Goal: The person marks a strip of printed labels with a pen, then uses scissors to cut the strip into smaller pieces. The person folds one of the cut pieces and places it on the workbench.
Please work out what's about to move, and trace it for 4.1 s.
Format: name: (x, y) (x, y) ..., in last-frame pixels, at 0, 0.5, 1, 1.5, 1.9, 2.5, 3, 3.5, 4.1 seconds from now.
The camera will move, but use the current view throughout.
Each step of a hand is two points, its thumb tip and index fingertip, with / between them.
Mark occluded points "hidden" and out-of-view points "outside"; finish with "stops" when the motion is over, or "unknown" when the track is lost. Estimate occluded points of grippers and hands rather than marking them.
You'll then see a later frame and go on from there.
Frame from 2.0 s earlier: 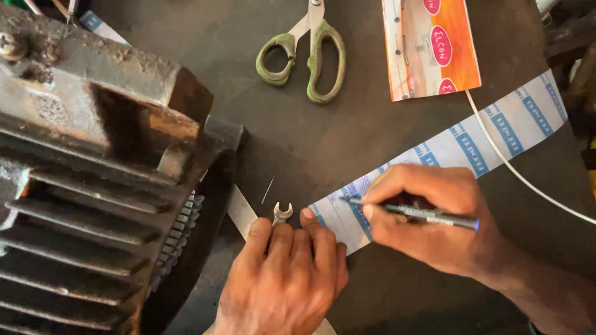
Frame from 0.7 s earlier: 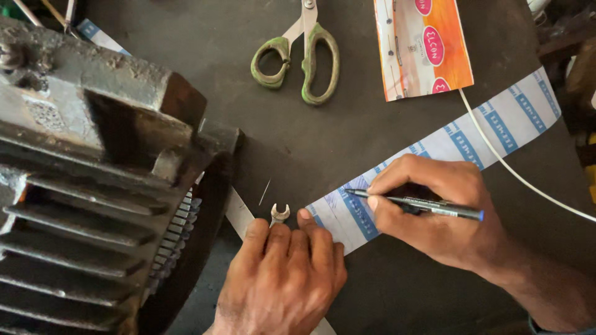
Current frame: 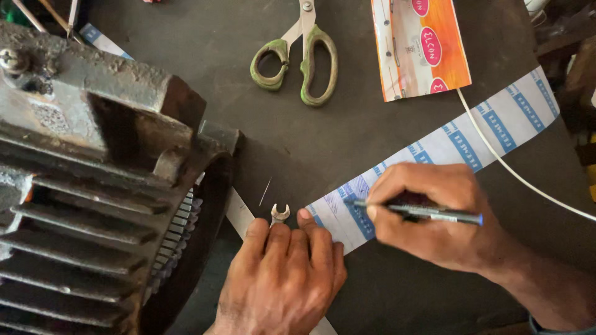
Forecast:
black pen with blue end: (416, 211) (417, 207) (416, 226) (417, 229) (425, 213) (426, 225) (422, 215) (418, 210) (424, 209)
right hand: (373, 215)/(379, 209) (374, 208)/(380, 207) (372, 234)/(383, 235) (381, 233)/(388, 228) (387, 215)/(392, 214) (388, 233)/(394, 229) (379, 219)/(386, 218) (378, 209)/(385, 208) (382, 211)/(390, 206)

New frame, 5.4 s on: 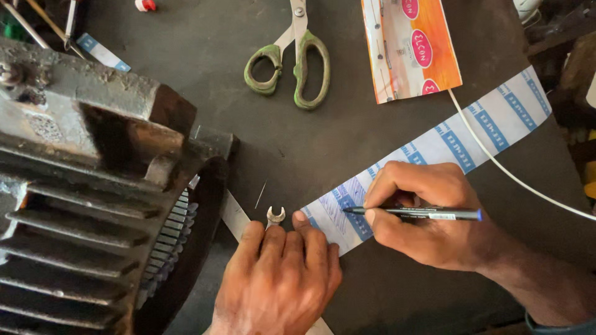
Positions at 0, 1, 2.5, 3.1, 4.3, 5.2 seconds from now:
black pen with blue end: (413, 213) (403, 210) (428, 216) (422, 247) (427, 245) (426, 255)
left hand: (326, 247)/(299, 221) (326, 246)/(296, 224) (329, 250)/(299, 222) (349, 257)/(302, 221) stops
right hand: (370, 215)/(378, 213) (364, 212)/(372, 203) (376, 225)/(369, 213) (373, 249)/(374, 232) (378, 244)/(378, 232) (380, 253)/(380, 245)

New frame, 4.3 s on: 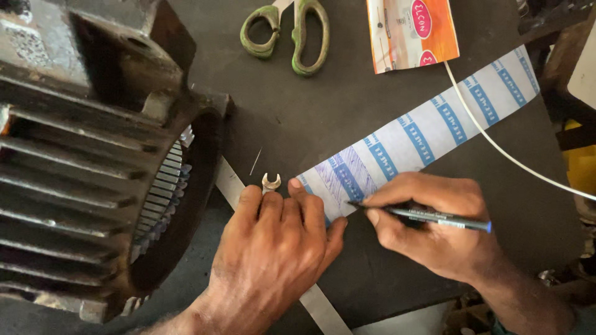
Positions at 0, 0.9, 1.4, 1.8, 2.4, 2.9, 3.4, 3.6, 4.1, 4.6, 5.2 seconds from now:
black pen with blue end: (420, 215) (419, 225) (420, 226) (427, 216) (429, 222) (429, 215) (421, 222) (429, 206) (430, 214) (434, 214) (416, 223)
right hand: (371, 214)/(371, 202) (373, 223)/(374, 215) (376, 228)/(376, 221) (380, 211)/(383, 202) (377, 222)/(379, 214) (380, 212)/(381, 203) (377, 219)/(380, 211) (380, 201)/(381, 194) (383, 209)/(385, 202) (387, 209)/(387, 203) (371, 222)/(371, 211)

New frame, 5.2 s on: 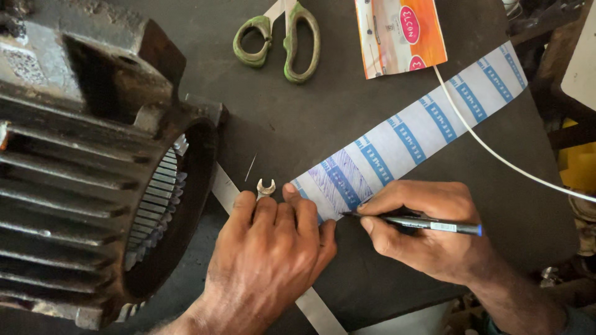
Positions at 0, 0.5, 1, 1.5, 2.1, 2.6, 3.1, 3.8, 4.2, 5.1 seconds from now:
black pen with blue end: (412, 221) (423, 211) (401, 206) (356, 190) (358, 183) (364, 181) (361, 183) (361, 181) (361, 183) (366, 185)
left hand: (326, 227)/(289, 197) (327, 225)/(290, 197) (305, 214)/(284, 208) (303, 257)/(301, 206) (314, 253)/(306, 219) (313, 254)/(305, 217) (312, 254)/(305, 221) (311, 255)/(303, 218) (311, 252)/(305, 219) (318, 250)/(301, 230)
right hand: (367, 222)/(367, 212) (377, 204)/(375, 191) (366, 196)/(357, 161) (323, 197)/(322, 180) (322, 192)/(326, 179) (330, 187)/(332, 175) (325, 189)/(328, 178) stops

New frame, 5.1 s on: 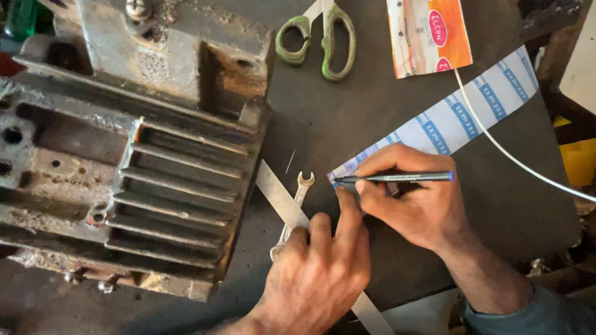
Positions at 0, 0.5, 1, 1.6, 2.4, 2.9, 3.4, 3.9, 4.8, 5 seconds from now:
black pen with blue end: (395, 178) (395, 175) (395, 177) (398, 180) (405, 174) (396, 180) (393, 183) (393, 183) (403, 167) (398, 179)
left hand: (353, 235)/(336, 218) (344, 241)/(339, 214) (349, 238)/(337, 216) (350, 239)/(338, 215) (347, 239)/(342, 209) (349, 241)/(340, 209) (350, 238)/(340, 211) (355, 249)/(346, 223) (353, 250)/(348, 219) (354, 250)/(345, 225)
right hand: (359, 184)/(361, 174) (362, 180)/(365, 172) (363, 181)/(365, 172) (364, 183)/(366, 177) (371, 174)/(375, 166) (363, 185)/(367, 175) (361, 190)/(366, 180) (361, 192)/(365, 180) (373, 170)/(374, 163) (364, 184)/(366, 180)

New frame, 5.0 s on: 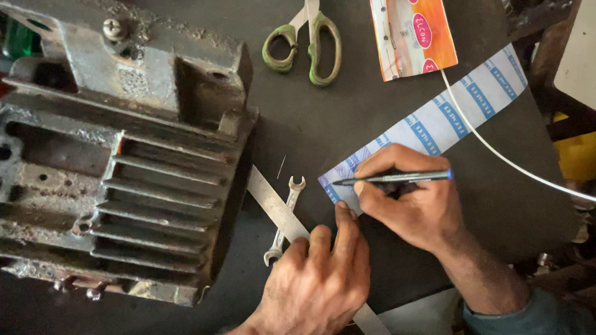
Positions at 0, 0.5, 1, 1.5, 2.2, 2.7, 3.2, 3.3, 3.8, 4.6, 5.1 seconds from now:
black pen with blue end: (393, 178) (396, 174) (394, 172) (396, 171) (402, 164) (395, 181) (401, 170) (401, 167) (398, 170) (401, 168) (394, 185)
right hand: (359, 184)/(361, 180) (364, 178)/(366, 172) (363, 179)/(366, 171) (363, 177)/(367, 173) (367, 168)/(373, 165) (359, 186)/(365, 181) (367, 173)/(369, 169) (366, 171)/(371, 166) (363, 174)/(367, 169) (365, 171)/(371, 168) (362, 194)/(364, 188)

